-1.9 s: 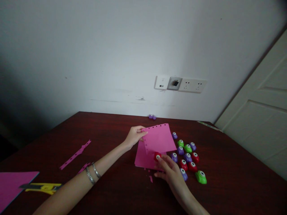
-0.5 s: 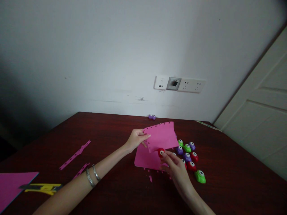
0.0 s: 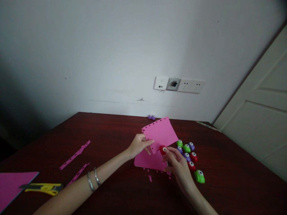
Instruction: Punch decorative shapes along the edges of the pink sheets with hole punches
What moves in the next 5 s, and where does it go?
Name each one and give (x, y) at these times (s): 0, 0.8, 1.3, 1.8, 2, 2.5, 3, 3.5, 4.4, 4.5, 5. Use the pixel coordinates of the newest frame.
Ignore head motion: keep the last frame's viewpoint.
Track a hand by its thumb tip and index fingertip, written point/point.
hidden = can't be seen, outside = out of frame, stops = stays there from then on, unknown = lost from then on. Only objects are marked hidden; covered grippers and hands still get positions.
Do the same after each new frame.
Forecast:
pink sheet with punched edges: (160, 134) (159, 144) (154, 150) stops
red hole punch: (163, 150) (157, 155) (152, 163) (151, 164) stops
left hand: (155, 142)/(154, 143) (153, 148)/(153, 146) (149, 155)/(150, 152) (144, 149)/(143, 142) (145, 151)/(150, 144) (148, 158)/(152, 148) (148, 158)/(153, 148) (153, 148)/(150, 149) (157, 160)/(151, 162) stops
right hand: (166, 150)/(166, 150) (156, 159)/(156, 153) (151, 163)/(152, 163) (151, 163)/(150, 163) (151, 163)/(151, 163) (151, 163)/(151, 164) (151, 163)/(150, 163) (151, 157)/(151, 158) (149, 157)/(149, 162) stops

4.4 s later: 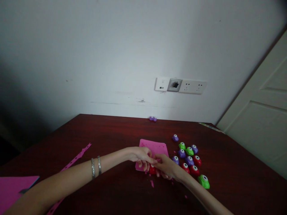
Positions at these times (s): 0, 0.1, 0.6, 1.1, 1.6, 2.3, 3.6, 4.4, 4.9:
left hand: (158, 164)/(153, 166) (158, 164)/(152, 166) (158, 164)/(151, 167) (158, 164)/(152, 167) (157, 160)/(151, 168) (155, 158)/(148, 163) unknown
right hand: (150, 161)/(150, 166) (150, 161)/(150, 165) (151, 161)/(149, 165) (151, 162)/(149, 164) (150, 163)/(152, 168) (150, 162)/(151, 166) (152, 166)/(152, 162) (150, 165)/(152, 165) (154, 170)/(159, 170)

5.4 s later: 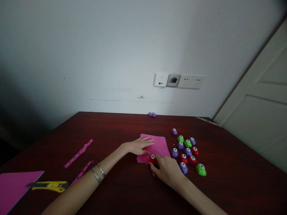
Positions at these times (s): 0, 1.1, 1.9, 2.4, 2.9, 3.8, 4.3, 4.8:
red hole punch: (152, 159) (198, 175) stops
purple hole punch: (151, 114) (151, 114) (151, 114) (151, 114) (151, 114) (153, 113) (149, 110) (148, 121)
left hand: (150, 155)/(154, 143) (150, 154)/(155, 143) (150, 155)/(156, 142) (145, 131)/(147, 128) (152, 116)/(151, 114) (152, 114)/(151, 114) (150, 112)/(149, 112) (148, 123)/(146, 120)
right hand: (151, 162)/(156, 164) (196, 178)/(200, 183) (181, 176)/(186, 185) (157, 180)/(159, 185) (159, 175)/(161, 182) (158, 172)/(161, 181) (158, 175)/(160, 181) (156, 166)/(158, 177)

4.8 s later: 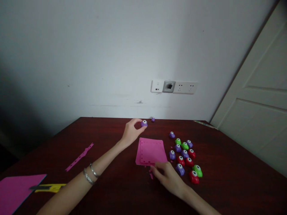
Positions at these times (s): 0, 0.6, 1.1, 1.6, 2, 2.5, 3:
pink sheet with punched edges: (152, 150) (152, 150) (152, 150) (152, 150) (152, 151) (154, 150) (152, 137)
purple hole punch: (144, 124) (148, 146) (157, 153) (159, 160) (157, 161) (157, 160) (156, 158)
left hand: (145, 126)/(143, 123) (150, 149)/(148, 147) (157, 160)/(156, 153) (137, 140)/(139, 139) (143, 140)/(145, 140) (147, 146)/(146, 145) (144, 135)/(144, 135)
right hand: (153, 167)/(155, 178) (157, 154)/(152, 156) (158, 152)/(156, 157) (160, 162)/(160, 164) (158, 164)/(157, 166) (157, 165)/(157, 166) (156, 165)/(159, 163)

